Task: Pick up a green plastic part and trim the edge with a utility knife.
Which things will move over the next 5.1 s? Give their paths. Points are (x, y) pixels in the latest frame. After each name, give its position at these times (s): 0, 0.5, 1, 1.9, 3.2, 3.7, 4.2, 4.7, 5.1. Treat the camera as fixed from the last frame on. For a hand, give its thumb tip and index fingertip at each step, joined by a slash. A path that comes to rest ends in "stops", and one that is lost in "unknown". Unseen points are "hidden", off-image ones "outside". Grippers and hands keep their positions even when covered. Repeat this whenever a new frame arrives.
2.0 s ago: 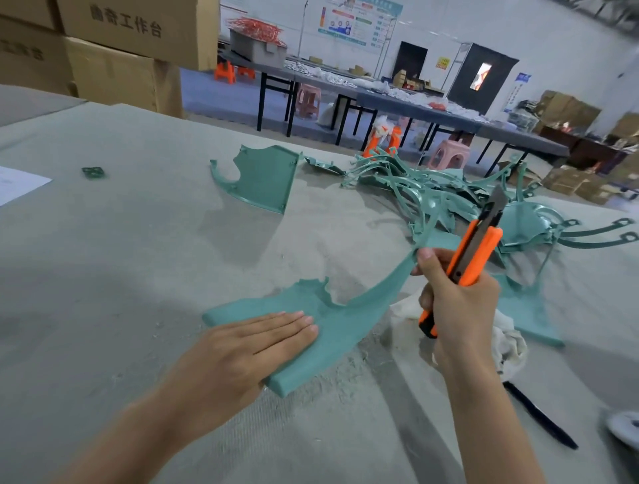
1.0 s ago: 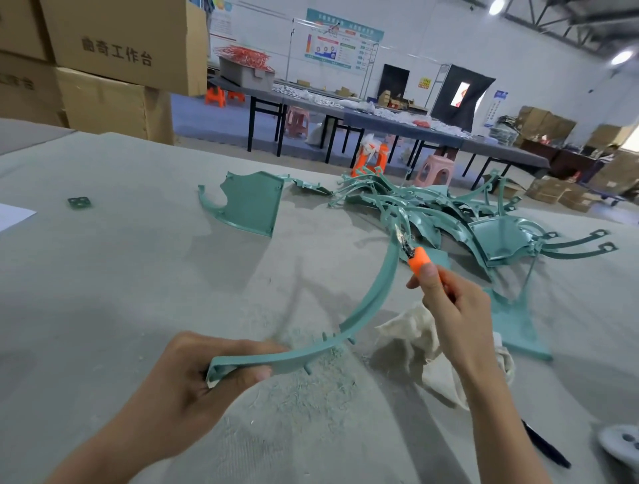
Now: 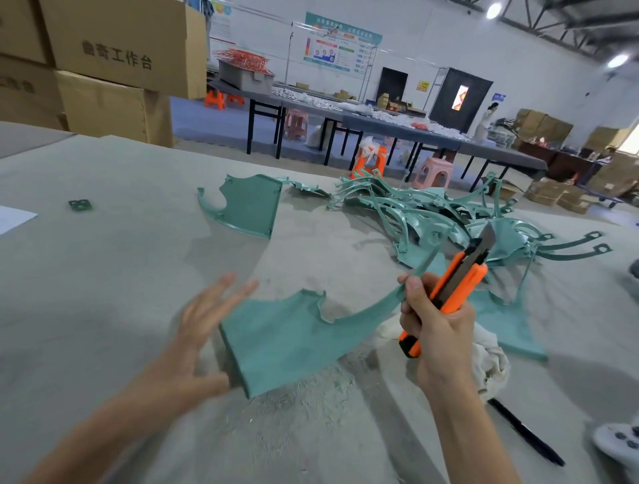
green plastic part with curved arm: (298, 339) (230, 289) (231, 293) (230, 300) (223, 287) (208, 278) (205, 284) (212, 291) (208, 297)
orange utility knife: (454, 284) (442, 297) (261, 327) (279, 312) (370, 302) (296, 292) (300, 301) (337, 293) (360, 290)
left hand: (247, 389)/(254, 282) (222, 298)/(220, 287) (217, 317)/(220, 278) (192, 337)/(211, 279) (212, 308)/(223, 283) (207, 291)/(199, 272) (197, 292)/(203, 286) (199, 295)/(205, 301) (195, 297)/(195, 309)
right hand: (411, 279)/(400, 282) (443, 264)/(428, 268) (266, 330)/(265, 337) (280, 315)/(279, 312) (338, 290)/(347, 275) (304, 300)/(298, 308) (303, 311)/(305, 311) (338, 302)/(347, 294) (360, 299)/(373, 282)

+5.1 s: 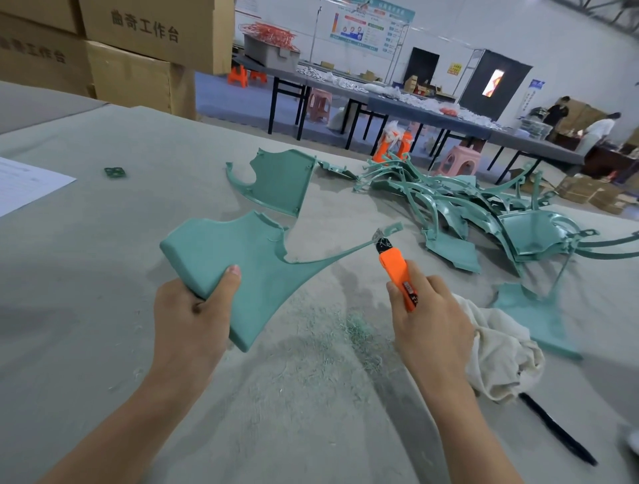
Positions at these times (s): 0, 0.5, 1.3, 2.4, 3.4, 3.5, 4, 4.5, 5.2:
green plastic part with curved arm: (245, 267) (231, 259) (264, 259) (251, 252) (281, 269) (259, 258) (248, 279) (222, 244) (199, 202)
orange utility knife: (397, 271) (415, 283) (425, 329) stops
white cloth: (501, 351) (501, 351) (500, 305) (338, 216) (385, 189) (483, 152) (218, 228) (506, 228) (207, 325)
left hand: (233, 267)/(231, 278) (222, 261)/(216, 284) (256, 273)/(245, 303) (241, 264)/(235, 284) (279, 279)/(264, 317) (261, 267)/(249, 304) (250, 280)/(265, 263) (212, 249)/(208, 232) (177, 216)/(189, 205)
right hand: (393, 281)/(407, 265) (415, 289)/(418, 297) (540, 314)/(531, 289) (341, 260)/(333, 242) (429, 197)/(420, 197) (543, 171)/(513, 169) (309, 257)/(267, 235) (530, 223)/(536, 209) (224, 316)/(223, 343)

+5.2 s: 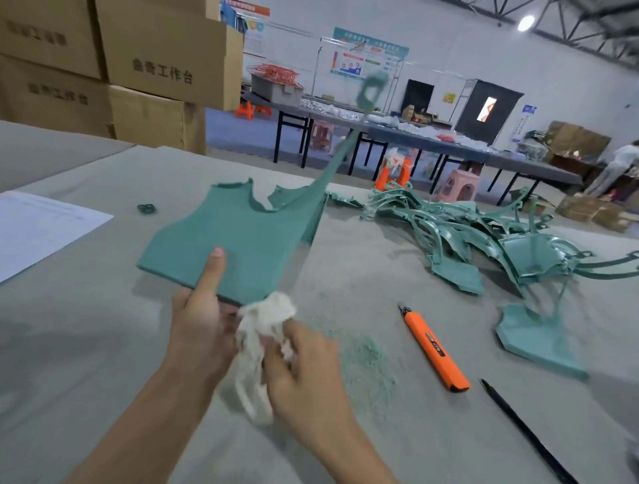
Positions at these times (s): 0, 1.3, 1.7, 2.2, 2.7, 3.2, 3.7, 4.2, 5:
green plastic part with curved arm: (238, 239) (299, 209) (324, 260) (275, 279) (269, 227) (272, 236) (269, 247) (274, 257) (297, 275)
orange utility knife: (434, 346) (426, 272) (405, 287) (368, 293) (349, 291) (354, 298) (352, 297) (352, 306) (379, 285)
white cloth: (262, 344) (510, 381) stops
left hand: (220, 253)/(228, 243) (275, 231)/(296, 215) (328, 313)/(295, 255) (287, 301)/(271, 311) (293, 234)/(295, 251) (299, 245)/(293, 262) (295, 257)/(291, 271) (296, 268)/(288, 287) (309, 298)/(297, 310)
right hand: (263, 338)/(265, 361) (393, 255)/(394, 267) (375, 266)/(381, 280) (348, 265)/(335, 282) (349, 285)/(340, 309) (345, 294)/(347, 317) (342, 292)/(350, 321) (340, 299)/(352, 326) (375, 277)/(376, 308)

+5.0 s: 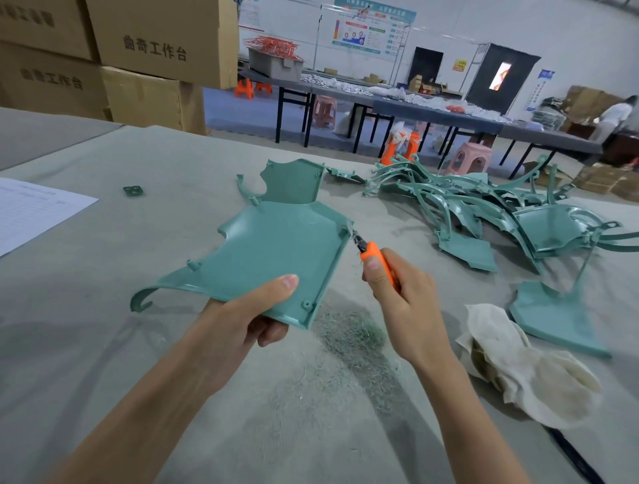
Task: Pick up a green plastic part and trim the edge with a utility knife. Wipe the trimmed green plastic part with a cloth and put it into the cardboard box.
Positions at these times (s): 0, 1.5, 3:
green plastic part with curved arm: (278, 254) (269, 262) (256, 265)
orange utility knife: (377, 264) (373, 273) (419, 310)
white cloth: (527, 367) (527, 367) (504, 361)
left hand: (293, 281)/(277, 295) (293, 289)/(272, 310) (289, 287)/(283, 310)
right hand: (371, 255)/(374, 290) (361, 267)/(375, 299) (474, 339)/(485, 303)

